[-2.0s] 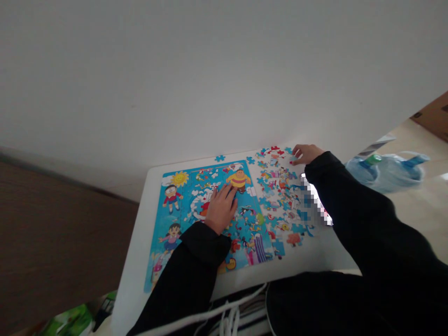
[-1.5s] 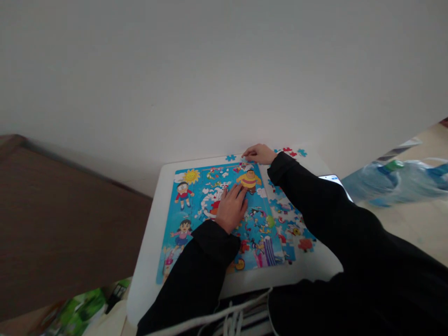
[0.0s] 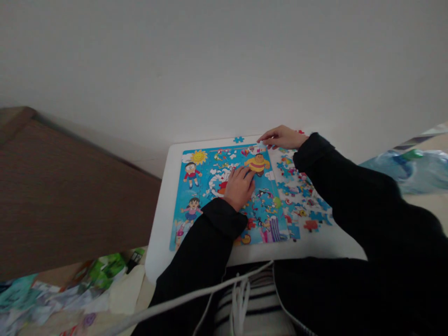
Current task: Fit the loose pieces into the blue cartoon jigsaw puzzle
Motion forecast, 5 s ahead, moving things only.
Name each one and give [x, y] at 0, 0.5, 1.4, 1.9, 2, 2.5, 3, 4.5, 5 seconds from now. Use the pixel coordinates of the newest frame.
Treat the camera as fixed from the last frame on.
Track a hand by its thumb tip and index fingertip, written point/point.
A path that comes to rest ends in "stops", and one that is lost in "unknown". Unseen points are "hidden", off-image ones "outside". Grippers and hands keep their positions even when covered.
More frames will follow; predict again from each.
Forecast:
pale blue and white jigsaw piece: [262, 146] [274, 212] [180, 245] [182, 244] [182, 243] [180, 240] [189, 239] stops
left hand: [253, 182]/[256, 173] [244, 185]/[243, 175] [178, 259]/[180, 245] [182, 255]/[186, 242] [182, 255]/[185, 243] [181, 251]/[184, 242] [183, 241]/[182, 240] [238, 224]/[235, 212] [248, 230]/[251, 218]
right hand: [263, 144]/[256, 144] [282, 217]/[273, 215] [179, 246]/[183, 246] [186, 243]/[186, 244] [187, 243]/[187, 244] [189, 250]/[184, 243] [217, 258]/[211, 252] [309, 223]/[306, 220] [320, 222]/[318, 219]

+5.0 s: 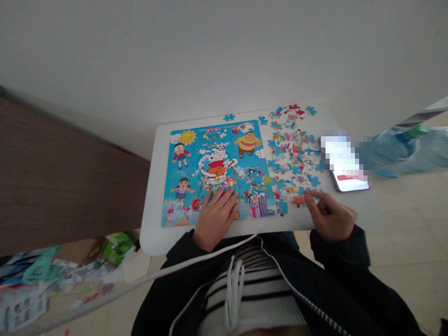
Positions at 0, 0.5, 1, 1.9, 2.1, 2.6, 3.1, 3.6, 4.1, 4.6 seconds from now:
left hand: [236, 206]/[240, 195] [230, 207]/[233, 195] [231, 210]/[229, 189] [234, 210]/[228, 187] [234, 210]/[228, 187] [234, 211]/[229, 188] [234, 211]/[231, 189] [235, 212]/[235, 191] [210, 212]/[208, 197] [222, 213]/[220, 197]
right hand: [306, 196]/[305, 194] [306, 208]/[306, 193] [301, 206]/[301, 193] [285, 212]/[282, 203] [286, 211]/[283, 201] [287, 209]/[283, 198] [305, 178]/[303, 170] [299, 173]/[297, 164] [277, 189]/[272, 180] [236, 192]/[230, 187]

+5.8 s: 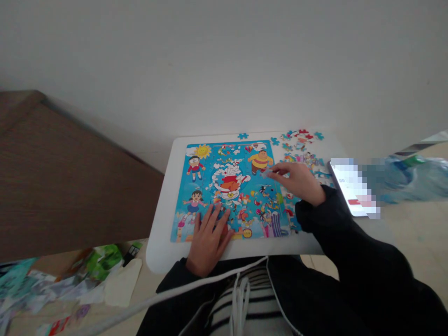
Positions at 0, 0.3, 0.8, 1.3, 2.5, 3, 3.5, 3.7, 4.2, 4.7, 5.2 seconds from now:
light blue jigsaw piece: [267, 173] [266, 139] [263, 143] [263, 143] [278, 207] [278, 208] [281, 203] [280, 204] [264, 216] [205, 224] [202, 227]
left hand: [229, 230]/[230, 211] [228, 229]/[229, 211] [228, 229]/[229, 211] [228, 228]/[230, 211] [256, 226]/[252, 206] [257, 242]/[260, 236] [224, 241]/[219, 275] [223, 242]/[220, 276] [209, 245]/[212, 275] [202, 249]/[203, 269] [200, 248]/[200, 249]
right hand: [267, 174]/[266, 175] [269, 139]/[265, 139] [265, 142]/[263, 140] [265, 143]/[263, 142] [281, 213]/[276, 206] [280, 213]/[275, 207] [285, 205]/[279, 203] [283, 208]/[280, 204] [266, 220]/[264, 216] [209, 224]/[202, 224] [210, 229]/[199, 224]

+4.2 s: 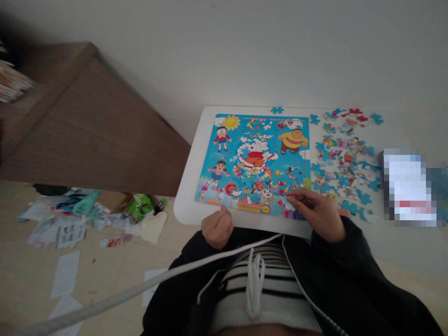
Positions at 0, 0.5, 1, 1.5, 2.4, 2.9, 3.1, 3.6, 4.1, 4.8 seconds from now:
light blue jigsaw piece: [286, 196] [226, 191] [222, 193] [223, 196] [219, 198] [223, 198] [224, 199] hidden hidden hidden
left hand: [228, 209]/[228, 234] [220, 212]/[219, 228] [218, 210]/[218, 211] [220, 197]/[219, 187] [217, 205]/[220, 197] [219, 206]/[224, 198] [220, 209]/[225, 202] [236, 188]/[237, 175] [251, 179]/[252, 165] [252, 214]/[256, 200]
right hand: [288, 199]/[285, 197] [229, 192]/[222, 190] [229, 196]/[220, 190] [226, 200]/[227, 191] [223, 197]/[225, 193] [228, 200]/[227, 198] [247, 195]/[243, 188] [272, 204]/[267, 195] [274, 195]/[269, 190] [277, 182]/[276, 174]

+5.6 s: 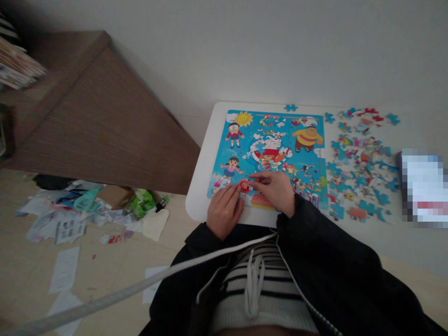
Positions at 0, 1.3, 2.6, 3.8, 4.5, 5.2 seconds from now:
orange jigsaw piece: [357, 213] hidden [340, 194] [256, 198] [259, 199] [265, 198]
left hand: [241, 201]/[244, 188] [254, 199]/[259, 187] [263, 211]/[269, 203] [252, 195]/[251, 196] [253, 212]/[259, 203] [257, 212]/[263, 205]
right hand: [250, 182]/[248, 178] [335, 210]/[328, 202] [347, 198]/[338, 188] [263, 200]/[261, 200] [266, 202]/[261, 200] [275, 202]/[269, 199]

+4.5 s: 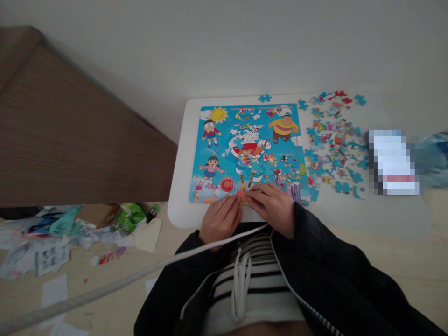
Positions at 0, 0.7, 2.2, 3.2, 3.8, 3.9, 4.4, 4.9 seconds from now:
left hand: [238, 211]/[243, 200] [242, 210]/[247, 202] [231, 210]/[236, 201] [232, 201]/[234, 200] [233, 204]/[237, 194] [231, 203]/[237, 192] [233, 204]/[237, 194] [239, 204]/[243, 192]
right hand: [249, 198]/[245, 197] [258, 198]/[253, 195] [236, 190]/[239, 189] [239, 196]/[235, 188] [247, 190]/[243, 191] [246, 190]/[243, 190] [245, 195]/[242, 196] [248, 205]/[240, 200]

